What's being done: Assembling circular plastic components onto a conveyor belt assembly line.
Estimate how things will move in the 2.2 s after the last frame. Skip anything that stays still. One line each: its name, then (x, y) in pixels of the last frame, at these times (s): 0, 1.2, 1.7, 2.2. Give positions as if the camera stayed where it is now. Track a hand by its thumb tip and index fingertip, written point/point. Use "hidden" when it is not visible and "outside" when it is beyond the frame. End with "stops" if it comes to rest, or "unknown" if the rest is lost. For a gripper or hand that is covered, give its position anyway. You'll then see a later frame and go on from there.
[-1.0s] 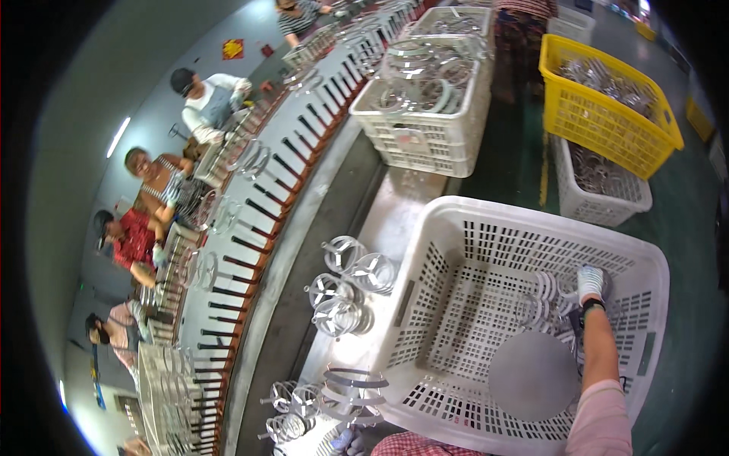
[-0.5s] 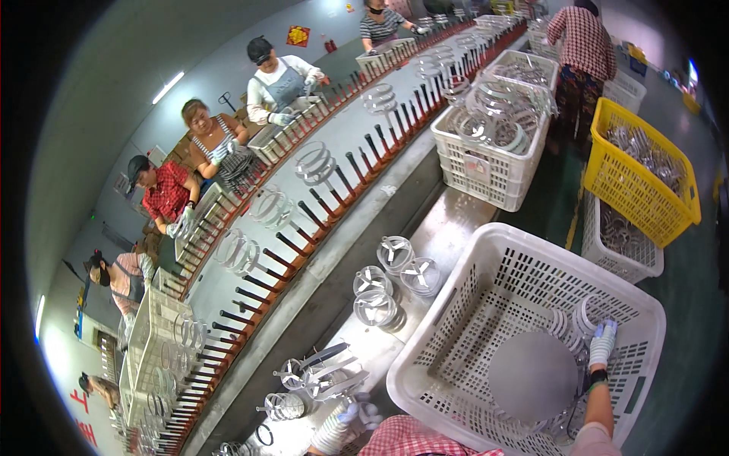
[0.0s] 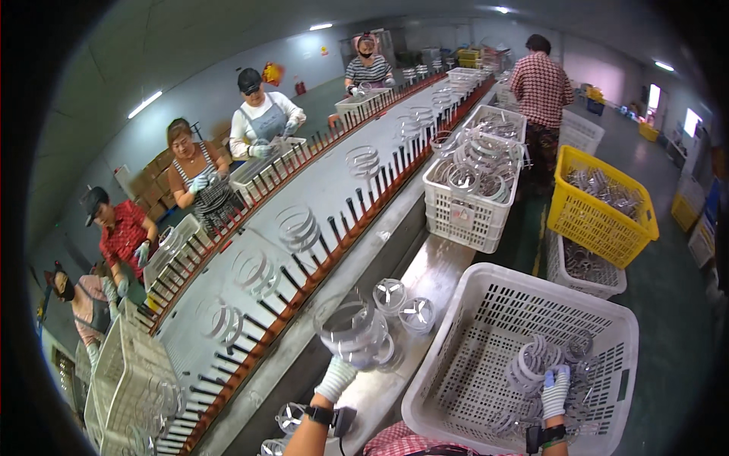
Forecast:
silver plastic ring component: (534, 364) (463, 375) (457, 391) (389, 420)
left hand: (371, 356)/(373, 342) (411, 374)/(418, 347) (450, 426)/(450, 425) outside/(397, 453)
right hand: (551, 375)/(553, 375) (494, 389)/(495, 387) (545, 388)/(543, 386) (562, 385)/(562, 386)

